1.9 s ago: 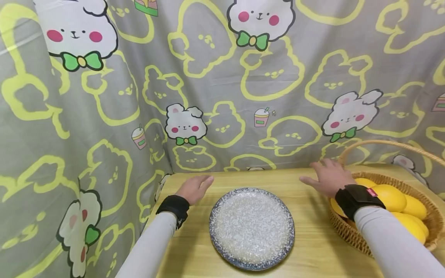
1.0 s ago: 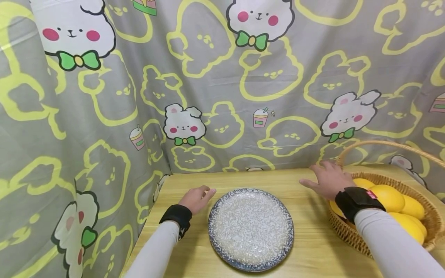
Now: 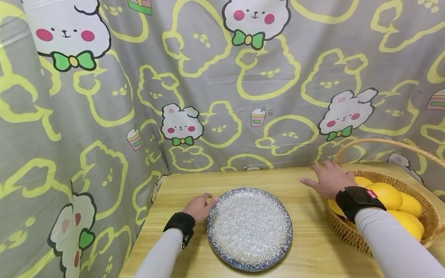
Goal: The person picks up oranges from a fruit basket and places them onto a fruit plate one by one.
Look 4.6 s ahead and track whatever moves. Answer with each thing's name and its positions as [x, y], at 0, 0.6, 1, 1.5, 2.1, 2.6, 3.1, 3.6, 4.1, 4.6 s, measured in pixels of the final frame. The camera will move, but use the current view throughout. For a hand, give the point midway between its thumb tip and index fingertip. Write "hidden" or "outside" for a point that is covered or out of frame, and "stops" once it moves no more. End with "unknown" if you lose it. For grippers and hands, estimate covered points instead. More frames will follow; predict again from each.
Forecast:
left hand: [219, 198] [221, 200] [219, 203] [220, 204] [222, 203] [220, 206] stops

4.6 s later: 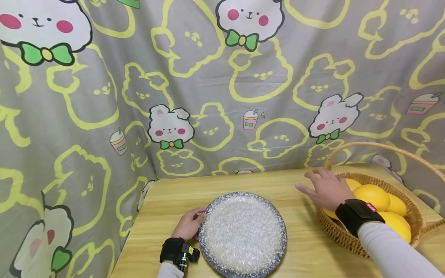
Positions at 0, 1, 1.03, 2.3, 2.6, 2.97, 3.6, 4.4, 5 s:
round orange: [330, 212] [330, 212] [330, 212] [330, 212] [329, 205] [329, 204] [328, 204] [319, 195] [287, 194]
right hand: [306, 180] [308, 187] [308, 187] [325, 204] [324, 204] [324, 204] [325, 202] [315, 193] [283, 193]

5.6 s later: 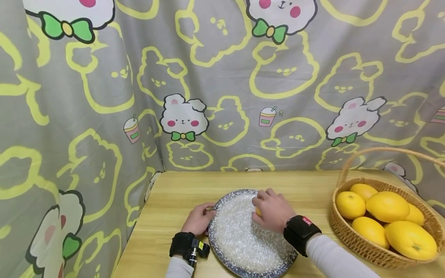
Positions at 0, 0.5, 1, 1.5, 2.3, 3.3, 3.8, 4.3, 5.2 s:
round orange: [266, 209] [250, 217] [240, 213] [234, 212] [228, 209] [225, 209] [225, 210] [225, 210] [233, 213]
right hand: [260, 211] [244, 218] [232, 215] [227, 213] [220, 212] [217, 213] [217, 213] [218, 214] [222, 213]

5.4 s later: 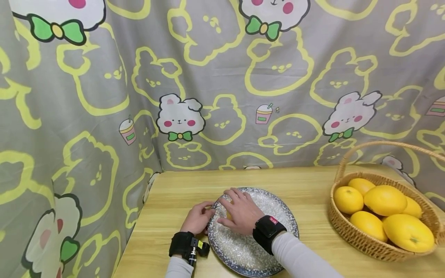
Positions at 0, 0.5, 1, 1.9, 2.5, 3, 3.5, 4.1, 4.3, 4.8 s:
right hand: [222, 211] [225, 210] [240, 205] [305, 191] [325, 191] [340, 200] [356, 210] [371, 222] [376, 223] [393, 225]

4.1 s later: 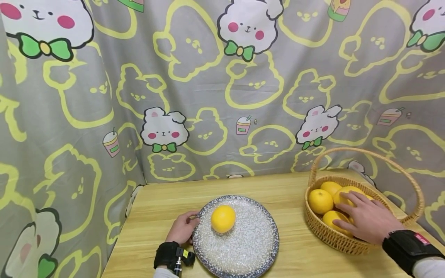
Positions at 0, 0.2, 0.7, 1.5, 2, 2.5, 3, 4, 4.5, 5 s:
orange with green stem spot: hidden hidden hidden [371, 223] [350, 213] [331, 204] [302, 202] [265, 211] [256, 213] [255, 213]
right hand: [339, 217] [343, 218] [357, 219] [366, 227] [341, 215] [325, 209] [297, 206] [261, 211] [253, 214] [252, 214]

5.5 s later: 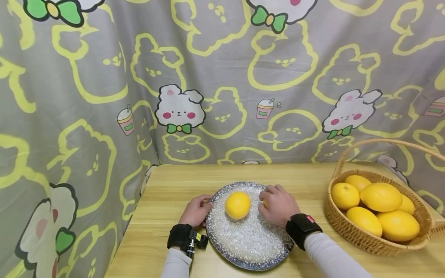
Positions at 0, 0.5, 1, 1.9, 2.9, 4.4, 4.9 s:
orange with green stem spot: [273, 205] [266, 202] [265, 202] stops
right hand: [266, 204] [260, 201] [258, 201] [256, 199] [255, 197] [261, 187] [276, 181]

